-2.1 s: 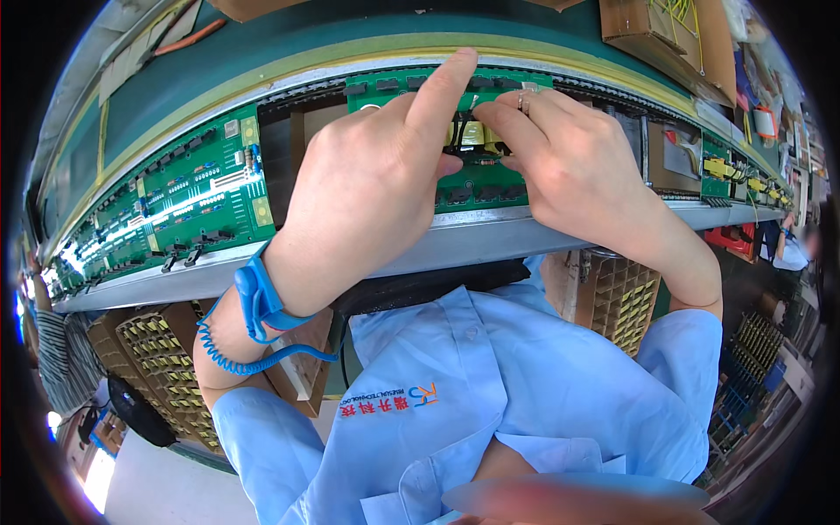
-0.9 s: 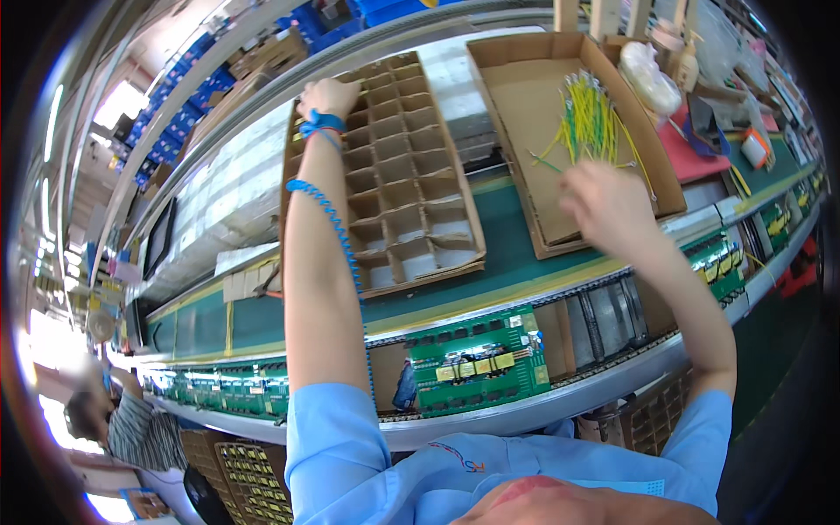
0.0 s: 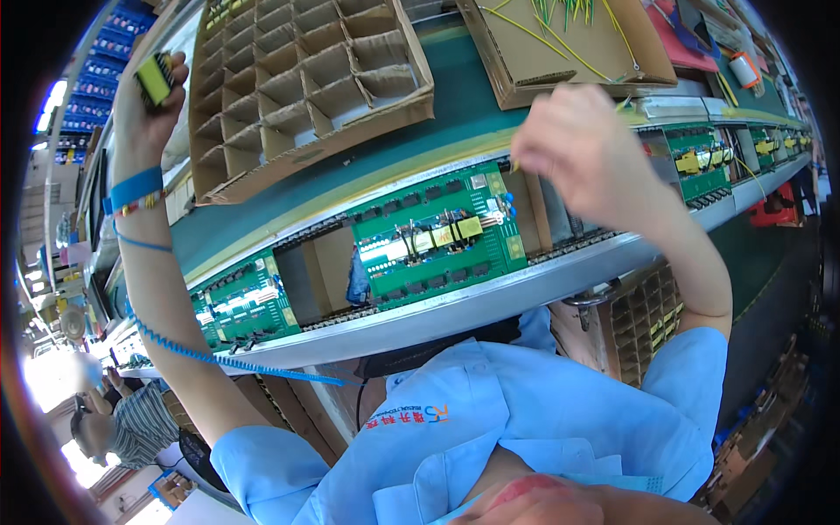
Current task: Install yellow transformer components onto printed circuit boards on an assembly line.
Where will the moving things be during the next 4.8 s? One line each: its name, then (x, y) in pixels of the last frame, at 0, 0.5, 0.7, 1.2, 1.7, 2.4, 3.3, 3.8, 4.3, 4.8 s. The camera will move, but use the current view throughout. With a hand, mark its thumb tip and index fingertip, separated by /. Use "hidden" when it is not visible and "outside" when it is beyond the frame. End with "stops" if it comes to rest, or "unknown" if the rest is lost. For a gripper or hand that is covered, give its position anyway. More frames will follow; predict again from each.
green printed circuit board: (436, 236) (436, 236) (436, 236) (436, 236) (436, 236) (436, 236) (442, 234) (511, 220) (633, 196) (677, 179)
yellow transformer: (155, 80) (267, 196) (318, 236) (351, 242) (438, 216) (434, 215) (399, 234) (458, 221) (581, 183) (639, 178)
yellow-green wire with ring terminal: (577, 129) (582, 160) (579, 162) (582, 168) (588, 134) stops
left hand: (148, 52)/(169, 50) (236, 212)/(260, 150) (309, 253)/(312, 198) (350, 258)/(342, 218) (391, 267)/(392, 231) (393, 264)/(391, 246) (384, 268)/(395, 227) (439, 254)/(460, 187) (572, 226)/(601, 163) (464, 262)/(481, 197)
right hand: (535, 156)/(535, 156) (537, 198)/(515, 191) (523, 204)/(510, 195) (517, 224)/(504, 210) (497, 236)/(460, 202) (480, 231)/(444, 207) (478, 245)/(452, 218) (474, 335)/(459, 318) (571, 265)/(572, 248) (631, 229)/(618, 195)

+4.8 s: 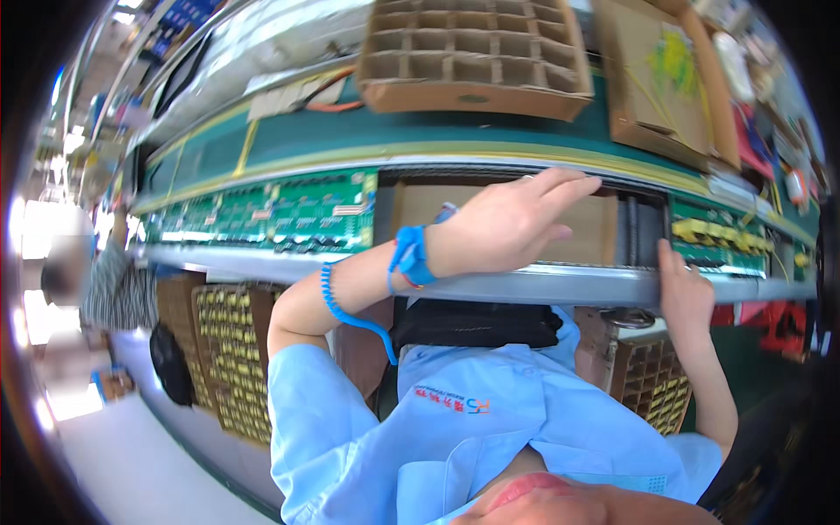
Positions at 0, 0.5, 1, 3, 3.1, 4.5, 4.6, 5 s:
green printed circuit board: (719, 238) (754, 246) stops
green printed circuit board: (322, 211) (318, 217) (459, 208) (507, 207) stops
yellow transformer: hidden hidden hidden (326, 119) (327, 116) (482, 205) stops
left hand: (558, 236)/(593, 184) (310, 226)/(289, 199) (451, 263)/(442, 201) (335, 122)/(332, 98) (332, 123)/(328, 97) (457, 218)/(485, 185) (463, 221)/(487, 185) (466, 226)/(491, 192)
right hand: (672, 273)/(669, 241) (726, 277)/(725, 253) (695, 113)/(694, 97) (567, 26)/(562, 6) (572, 30)/(566, 6) (592, 38)/(583, 11) (592, 39)/(583, 12) unknown

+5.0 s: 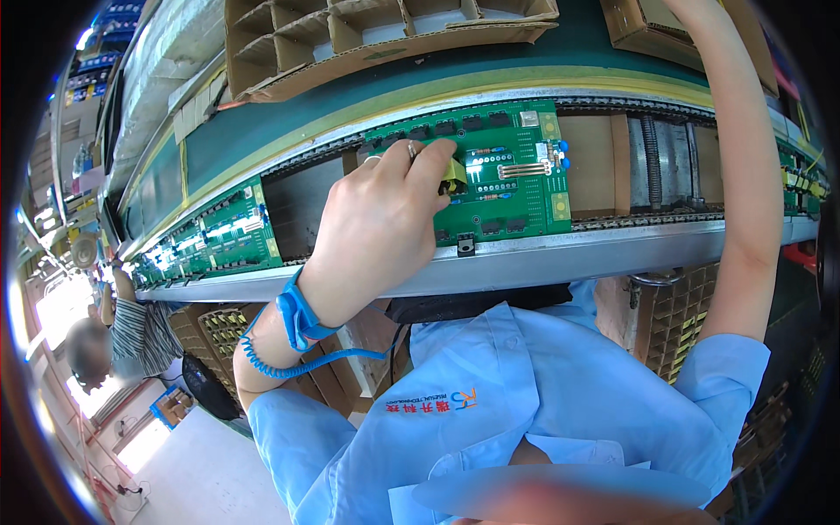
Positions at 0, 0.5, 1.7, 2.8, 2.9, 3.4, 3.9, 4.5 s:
yellow transformer: (449, 175) (463, 176) (503, 175) (503, 175) (502, 176) (512, 169) (492, 175) (492, 175)
yellow transformer: hidden hidden (581, 137) (540, 171) (540, 172) (545, 167) (554, 169) (554, 169)
left hand: (427, 201)/(450, 151) (442, 201)/(462, 155) (480, 203)/(498, 115) (473, 201)/(499, 119) (473, 200)/(499, 120) (469, 193)/(494, 115) outside unknown

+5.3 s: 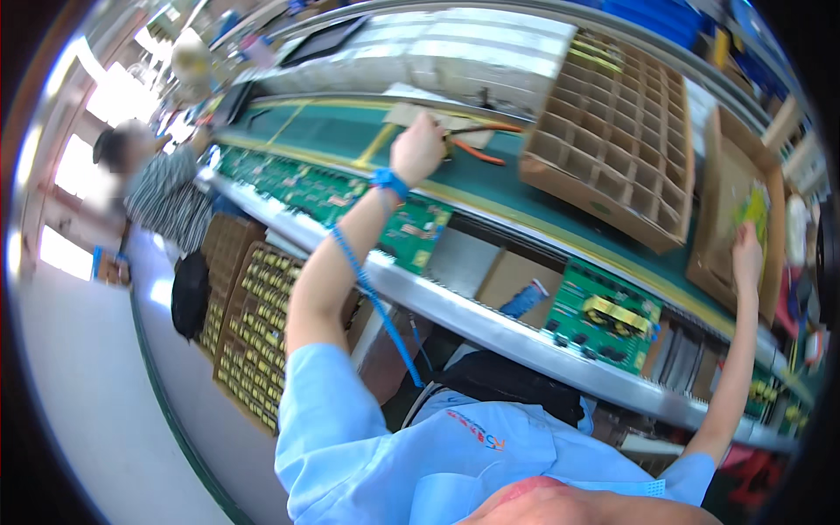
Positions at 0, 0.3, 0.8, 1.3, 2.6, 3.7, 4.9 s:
green printed circuit board: (604, 316) (604, 316) (604, 316) (604, 316) (604, 316) (604, 316) (625, 328)
yellow transformer: (444, 142) (455, 134) (455, 163) (543, 274) (576, 301) (583, 304) (614, 304)
yellow-green wire with ring terminal: hidden hidden hidden (744, 232) (737, 231) (683, 307) (692, 313)
left hand: (441, 128)/(433, 121) (460, 155)/(457, 133) (458, 176)/(456, 146) (539, 284)/(549, 254) (557, 307)/(586, 286) (556, 308)/(587, 294) (594, 319)/(614, 299)
right hand: (742, 237)/(741, 227) (743, 237)/(744, 232) (745, 227)/(749, 223) (743, 232)/(742, 222) (737, 229)/(734, 221) (662, 324)/(665, 322) (644, 360)/(640, 351)

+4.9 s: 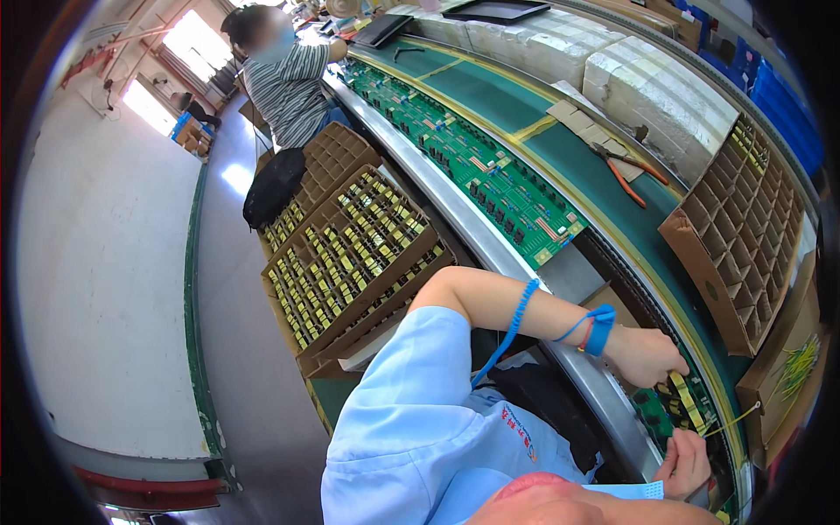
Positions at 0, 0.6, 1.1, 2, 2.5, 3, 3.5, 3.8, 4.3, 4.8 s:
green printed circuit board: (675, 407) (709, 472) (714, 501) hidden hidden hidden hidden hidden (729, 477) (729, 477)
green printed circuit board: (528, 213) (528, 213) (528, 213) (597, 292) (641, 355) (657, 380) stops
left hand: (656, 385)/(679, 377) (682, 451)/(696, 443) (629, 296)/(658, 281) (579, 311)/(594, 267) (615, 375)/(643, 335) (626, 404)/(655, 367) (729, 331)/(730, 317) (765, 218)/(766, 208) (754, 194)/(756, 189) (739, 122)/(736, 116)
right hand: (676, 444)/(679, 434) (650, 469)/(659, 464) (683, 488)/(690, 468) (692, 496)/(695, 483) (743, 421)/(748, 409) (782, 351)/(785, 338) (778, 334)/(780, 315) (792, 321)/(790, 308) (797, 261)/(799, 251) (763, 156)/(770, 160)

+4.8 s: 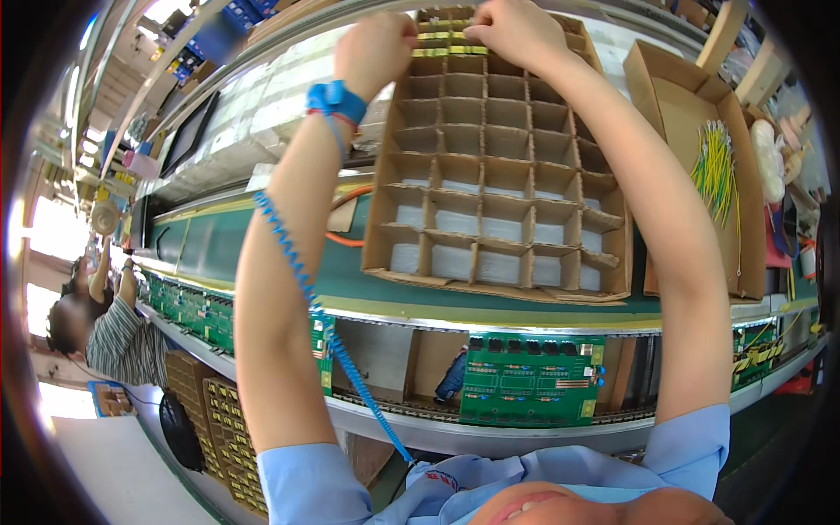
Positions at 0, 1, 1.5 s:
yellow transformer: (469, 35) (584, 67) (590, 71)
left hand: (418, 35)/(414, 31) (465, 0)/(452, 2) (343, 167)/(328, 174)
right hand: (477, 37)/(492, 30) (580, 35)/(586, 31) (579, 65)/(587, 57)

